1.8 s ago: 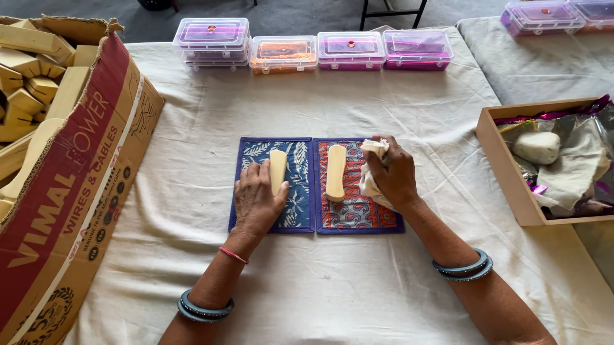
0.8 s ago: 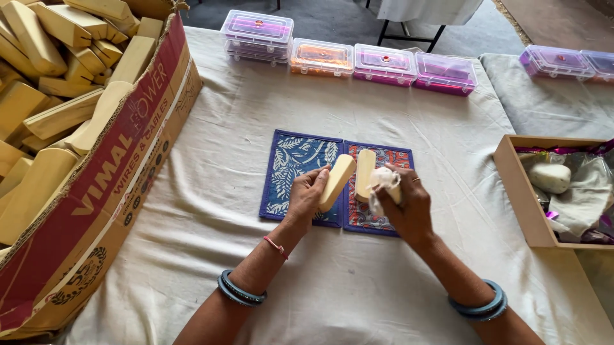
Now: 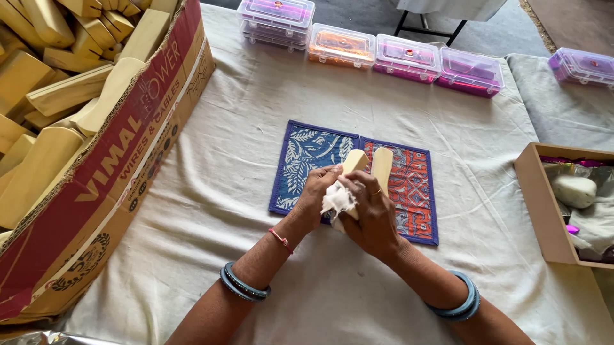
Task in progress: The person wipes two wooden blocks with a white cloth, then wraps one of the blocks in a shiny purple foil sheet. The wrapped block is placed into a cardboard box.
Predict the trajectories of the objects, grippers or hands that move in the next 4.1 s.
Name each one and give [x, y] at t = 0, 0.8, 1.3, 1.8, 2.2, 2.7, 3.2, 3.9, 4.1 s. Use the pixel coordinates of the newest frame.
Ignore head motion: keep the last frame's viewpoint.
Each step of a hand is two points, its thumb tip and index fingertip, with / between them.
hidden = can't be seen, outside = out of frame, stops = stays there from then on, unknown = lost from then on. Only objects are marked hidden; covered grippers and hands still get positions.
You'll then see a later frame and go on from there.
white cloth: [340, 200] [349, 188] [348, 189] [348, 189] [349, 190] [355, 183] stops
right hand: [343, 207]/[345, 174] [346, 194]/[351, 171] [345, 195]/[350, 171] [344, 197]/[349, 171] [346, 198]/[349, 171] [352, 190]/[359, 165] [350, 192]/[356, 165] stops

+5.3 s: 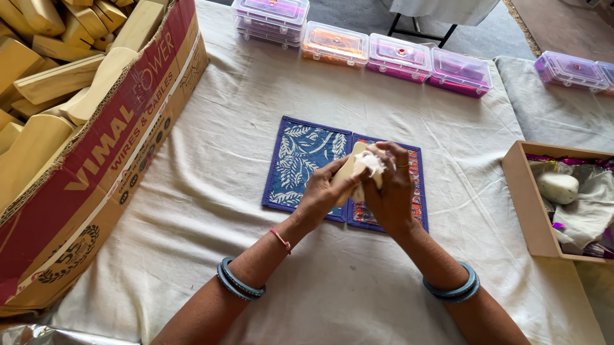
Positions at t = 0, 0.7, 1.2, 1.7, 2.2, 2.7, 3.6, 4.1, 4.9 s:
pale wooden block: [347, 171] [348, 177] [352, 174] [344, 168] [347, 162] [347, 167] [356, 178] [344, 187] [355, 163]
white cloth: [369, 166] [363, 165] [379, 165] [357, 170] [336, 191] [349, 178] [376, 167] [354, 176] [341, 186]
left hand: [358, 177]/[356, 157] [354, 197]/[358, 154] [358, 195]/[355, 153] [326, 154]/[347, 149] [338, 169]/[346, 147] [335, 171]/[348, 149] [357, 170]/[364, 161] [345, 174]/[357, 176] [336, 164]/[350, 175]
right hand: [362, 170]/[370, 150] [361, 172]/[363, 149] [377, 154]/[375, 153] [352, 174]/[364, 155] [340, 198]/[343, 170] [348, 189]/[351, 160] [373, 161]/[371, 146] [351, 180]/[364, 154] [346, 191]/[344, 165]

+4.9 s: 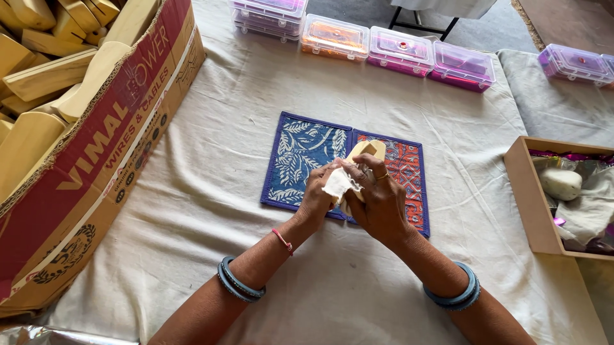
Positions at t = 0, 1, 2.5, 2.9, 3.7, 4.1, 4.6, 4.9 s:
pale wooden block: [356, 161] [355, 162] [354, 165] [352, 165] [351, 166] [351, 166] [353, 166] [343, 182]
white cloth: [342, 185] [341, 189] [336, 190] [336, 189] [336, 190] [336, 191] [341, 182] [354, 169]
left hand: [336, 162]/[351, 174] [331, 158]/[348, 182] [321, 153]/[346, 166] [330, 158]/[346, 167] [333, 163]/[346, 170] [332, 163]/[342, 175] [322, 154]/[345, 168] [332, 157]/[342, 180]
right hand: [346, 190]/[344, 164] [341, 193]/[342, 168] [334, 204]/[331, 179] [334, 204]/[331, 179] [334, 204]/[332, 177] [332, 203]/[330, 177] [339, 197]/[341, 178] [353, 177]/[356, 156]

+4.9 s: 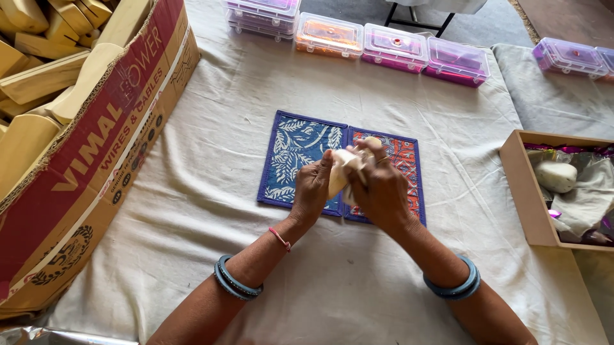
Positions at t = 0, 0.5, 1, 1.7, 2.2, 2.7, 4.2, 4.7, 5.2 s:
pale wooden block: [339, 177] [341, 174] [332, 151] [351, 163] [342, 158] stops
white cloth: [349, 164] [371, 173] [335, 197] [432, 177] [430, 181] [427, 182] hidden hidden [396, 201]
shiny purple and silver foil sheet: [53, 338] [53, 338] [53, 338] [53, 338] [53, 338] [53, 338] [53, 338] outside outside
left hand: [327, 153]/[338, 176] [334, 158]/[348, 164] [323, 150]/[337, 157] [343, 175]/[350, 151] [337, 168]/[345, 143] [289, 189]/[289, 148] outside outside outside
right hand: [348, 172]/[351, 151] [382, 148]/[368, 152] [337, 189]/[337, 189] [440, 167]/[441, 170] [435, 173]/[439, 174] [443, 182]/[433, 159] unknown

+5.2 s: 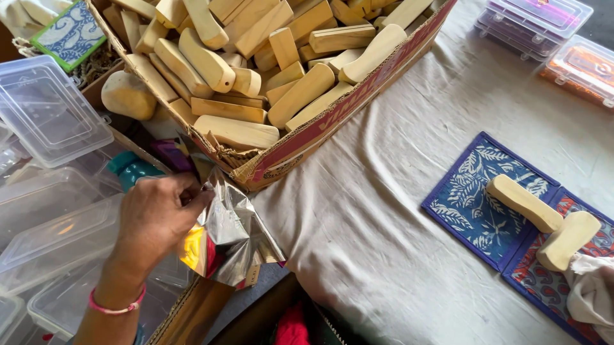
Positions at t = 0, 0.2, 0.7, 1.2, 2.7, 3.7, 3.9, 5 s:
white cloth: [591, 289] outside stops
shiny purple and silver foil sheet: [228, 232] [231, 240] [251, 220] [265, 222] [486, 241] [490, 242] [493, 258] [478, 275]
left hand: [213, 197]/[199, 197] [231, 196]/[223, 192] [249, 184]/[247, 192] [252, 181]/[252, 194] [246, 219]/[222, 216] [511, 253]/[503, 235] [503, 280]/[472, 259] [505, 253]/[513, 255]
right hand: [537, 262]/[555, 234] [444, 244]/[448, 212] [253, 230]/[260, 194] [287, 200]/[293, 214] [577, 248]/[559, 249] [582, 278]/[562, 278] [589, 284]/[566, 280] outside/[528, 315]

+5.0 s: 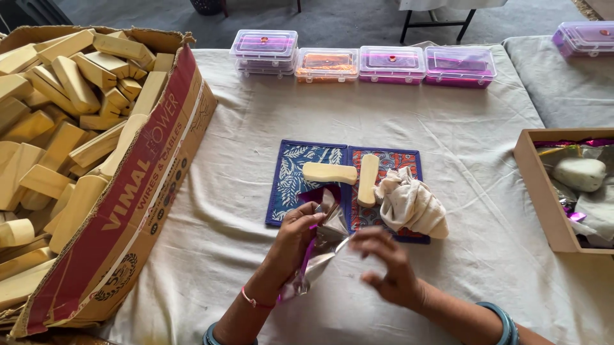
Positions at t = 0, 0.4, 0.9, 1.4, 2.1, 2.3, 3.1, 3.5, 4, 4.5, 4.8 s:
pale wooden block: [367, 179] [367, 179] [367, 179] [367, 179] [367, 179] [367, 179] [367, 179] [367, 179] [367, 179] [367, 175] [377, 162]
shiny purple and silver foil sheet: [319, 241] [326, 247] [340, 262] [278, 237] [311, 243] [321, 243] [314, 231] [322, 207] [315, 208] [327, 215] [328, 211]
left hand: [321, 215]/[329, 212] [322, 213]/[332, 210] [333, 226]/[351, 223] [322, 212]/[331, 212] [332, 221]/[329, 213] [338, 228]/[335, 219] [335, 210]/[335, 199] [330, 192]/[323, 185] [303, 180]/[297, 171] [336, 226]/[335, 186] [342, 227]/[336, 187]
right hand: [361, 274]/[352, 248] [375, 236]/[346, 214] [373, 250]/[357, 231] [370, 231]/[351, 229] [356, 236]/[360, 197] [353, 236]/[355, 197] [355, 216]/[354, 193] [336, 194]/[338, 188] [345, 199]/[343, 192] [357, 201]/[360, 164] [381, 176]/[372, 155]

